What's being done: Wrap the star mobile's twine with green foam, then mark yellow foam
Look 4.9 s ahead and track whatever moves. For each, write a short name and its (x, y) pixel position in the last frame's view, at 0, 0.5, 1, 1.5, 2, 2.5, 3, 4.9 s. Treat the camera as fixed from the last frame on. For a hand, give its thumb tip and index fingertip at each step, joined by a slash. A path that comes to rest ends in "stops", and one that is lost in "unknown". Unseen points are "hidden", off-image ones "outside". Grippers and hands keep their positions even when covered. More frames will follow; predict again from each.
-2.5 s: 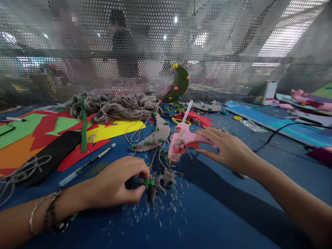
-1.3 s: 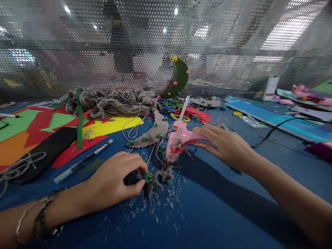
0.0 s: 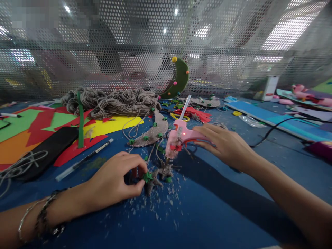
pink hot glue gun: (183, 136) (183, 134) (189, 128) (196, 125) (196, 125) (196, 124) (198, 123) (195, 134)
small green star: (148, 177) (148, 176) (156, 169) (166, 169) (167, 169) hidden hidden hidden
left hand: (140, 179)/(143, 177) (143, 179)/(146, 175) (154, 171)/(157, 166) (164, 172)/(162, 168) (161, 187)/(165, 167) (162, 190)/(167, 170) (163, 194)/(167, 171) outside/(8, 143)
right hand: (195, 141)/(191, 132) (197, 139)/(192, 130) (202, 136)/(198, 126) (205, 133)/(202, 124) (205, 132)/(203, 123) (205, 132)/(204, 124) (206, 132)/(204, 122) (205, 136)/(202, 132)

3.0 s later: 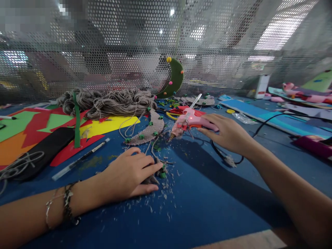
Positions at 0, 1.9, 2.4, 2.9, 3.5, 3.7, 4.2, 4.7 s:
pink hot glue gun: (190, 120) (186, 131) (188, 131) (186, 131) (187, 133) stops
grey felt moon mobile with hanging stars: (153, 129) (153, 128) (153, 128) (153, 128) (153, 128) (153, 128) (154, 128) (153, 119)
left hand: (157, 188)/(161, 167) outside/(3, 144) (21, 157)/(30, 139) (14, 149)/(27, 137) (115, 140)/(118, 127) (137, 144)/(133, 135) (136, 145)/(131, 137) (127, 143)/(127, 131)
right hand: (199, 129)/(197, 120) (198, 132)/(196, 129) (201, 133)/(199, 128) (201, 132)/(197, 129) (205, 124)/(202, 123) (191, 118)/(188, 117) (149, 114)/(149, 113) (149, 93)/(150, 96)

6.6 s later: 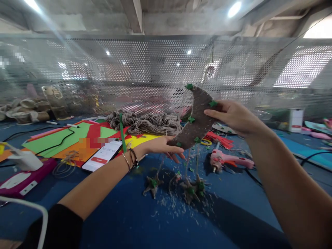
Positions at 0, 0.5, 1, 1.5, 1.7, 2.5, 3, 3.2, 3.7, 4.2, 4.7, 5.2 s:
grey felt moon mobile with hanging stars: (196, 125) (204, 115) (214, 106) (193, 114) (182, 120) (179, 152) (182, 157) (181, 160) (172, 168) (173, 133) (164, 113) (169, 106)
left hand: (184, 152)/(186, 147) (171, 148)/(170, 152) (160, 150)/(161, 150) (155, 138)/(168, 123) (165, 131)/(167, 125) (166, 151)/(168, 152) (168, 155)/(171, 157) (170, 158)/(171, 159) (164, 170)/(161, 165) (162, 138)/(162, 140) (158, 118)/(160, 119) (161, 114)/(162, 111)
right hand: (203, 111)/(200, 111) (216, 103)/(215, 103) (228, 93)/(228, 91) (208, 99)/(206, 97) (193, 108)/(191, 107) (194, 109)/(183, 116) (196, 105)/(192, 109) (197, 94)/(194, 98) (223, 47)/(219, 51) (288, 30)/(280, 23) (189, 114)/(184, 102) (176, 107)/(183, 116)

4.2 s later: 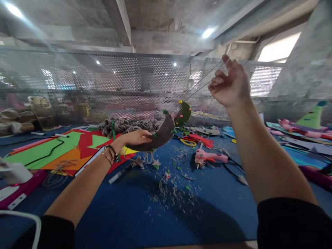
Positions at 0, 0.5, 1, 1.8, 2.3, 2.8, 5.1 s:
grey felt moon mobile with hanging stars: (161, 136) (153, 119) (156, 113) (187, 92) (201, 89) (208, 91) hidden
left hand: (152, 141)/(152, 142) (148, 123)/(149, 124) (150, 119)/(151, 117) (155, 120)/(169, 127) (165, 131)/(171, 137) (159, 133)/(161, 131) unknown
right hand: (228, 63)/(223, 58) (172, 119)/(169, 109) (161, 114)/(168, 121) (191, 93)/(196, 102) (206, 91)/(209, 101) (214, 92)/(216, 102) (186, 140)/(182, 139)

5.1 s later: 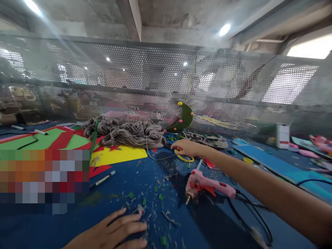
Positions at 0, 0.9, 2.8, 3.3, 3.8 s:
large yellow foam sheet: (118, 154) (118, 154) (105, 154) (104, 154) (115, 154)
right hand: (179, 153)/(175, 150) (138, 143)/(138, 139) (116, 163)/(116, 156) (114, 161)/(115, 154) (121, 159)/(121, 154)

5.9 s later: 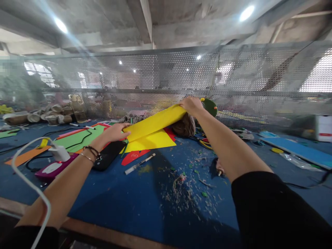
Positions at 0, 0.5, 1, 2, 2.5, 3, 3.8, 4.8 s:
large yellow foam sheet: (155, 123) (159, 121) (159, 69) (144, 107) (154, 150) (177, 145) (170, 164) (171, 165)
left hand: (131, 132)/(131, 127) (140, 118)/(137, 123) (123, 93)/(111, 71) (115, 118)/(119, 120) (160, 121)/(146, 114) unknown
right hand: (182, 104)/(182, 106) (182, 112)/(182, 111) (195, 85)/(194, 88) (194, 134)/(215, 87) (181, 183)/(170, 117) (205, 165)/(202, 141) (210, 152)/(192, 137) (203, 142)/(192, 138)

